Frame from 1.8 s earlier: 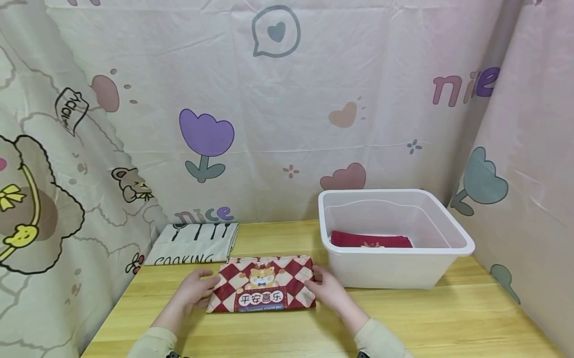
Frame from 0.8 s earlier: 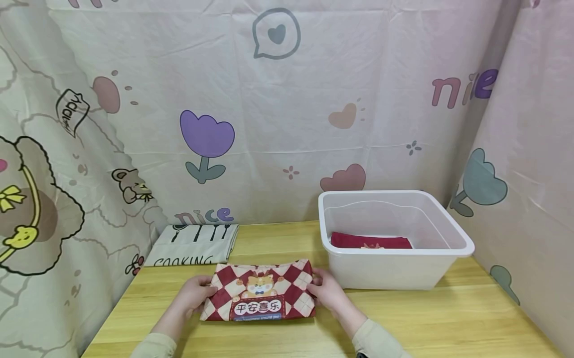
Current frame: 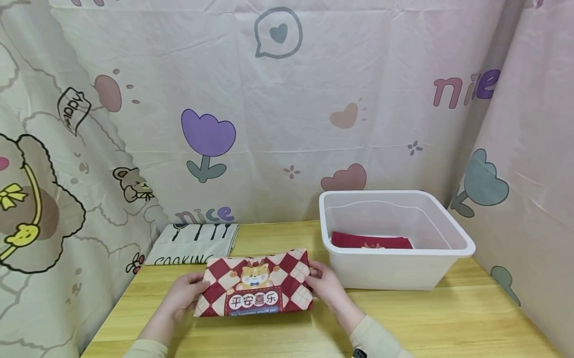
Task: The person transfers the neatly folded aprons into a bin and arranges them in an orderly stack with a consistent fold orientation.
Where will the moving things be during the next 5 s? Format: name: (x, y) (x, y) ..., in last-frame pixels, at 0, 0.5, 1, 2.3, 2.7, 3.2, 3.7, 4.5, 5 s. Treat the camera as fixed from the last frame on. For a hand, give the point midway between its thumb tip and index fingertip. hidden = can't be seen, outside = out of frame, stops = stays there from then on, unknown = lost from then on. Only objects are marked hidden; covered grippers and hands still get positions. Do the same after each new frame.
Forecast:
red checkered folded apron: (255, 284) (247, 273) (239, 259) (291, 222) (315, 217) (344, 212) (369, 211) (383, 209) (382, 210)
left hand: (201, 282) (193, 272) (182, 258) (227, 221) (250, 214) (280, 206) (305, 205) (324, 200) (325, 201)
right hand: (300, 273) (293, 262) (287, 248) (346, 210) (370, 205) (399, 200) (424, 200) (442, 197) (442, 199)

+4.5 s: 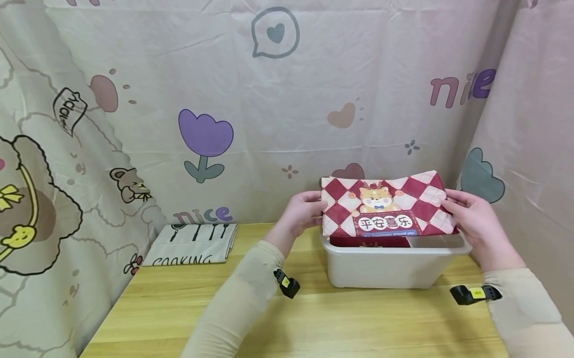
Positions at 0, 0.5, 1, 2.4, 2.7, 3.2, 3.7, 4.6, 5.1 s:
red checkered folded apron: (384, 208) (383, 209) (366, 242) stops
left hand: (323, 200) (324, 200) (315, 200) (278, 226) (268, 232) (243, 239) (221, 245) (212, 254) (218, 260)
right hand: (440, 195) (440, 198) (432, 201) (387, 216) (373, 220) (352, 225) (327, 235) (276, 266) (265, 273)

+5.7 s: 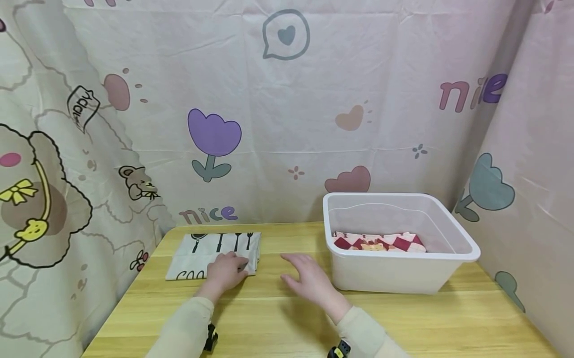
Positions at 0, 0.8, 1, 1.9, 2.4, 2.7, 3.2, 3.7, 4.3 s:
white folded apron with cooking print: (215, 256) (244, 270) (248, 272) (249, 273) (249, 273) (249, 273) (251, 275) (253, 276) (251, 268)
left hand: (240, 269) (271, 291) (271, 293) (206, 263) (198, 265) (198, 266) (200, 271) (204, 278) (202, 270)
right hand: (276, 268) (285, 267) (287, 267) (289, 267) (291, 268) (290, 269) (291, 269) (289, 271) (289, 264)

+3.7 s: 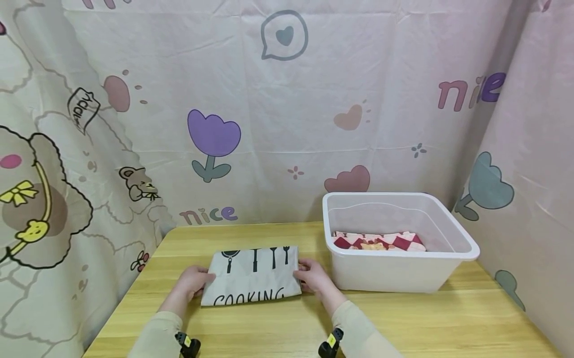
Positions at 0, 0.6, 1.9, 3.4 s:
white folded apron with cooking print: (253, 275) (251, 268) (242, 234) (359, 212)
left hand: (204, 278) (202, 270) (186, 236) (299, 209)
right hand: (289, 270) (289, 264) (289, 227) (409, 208)

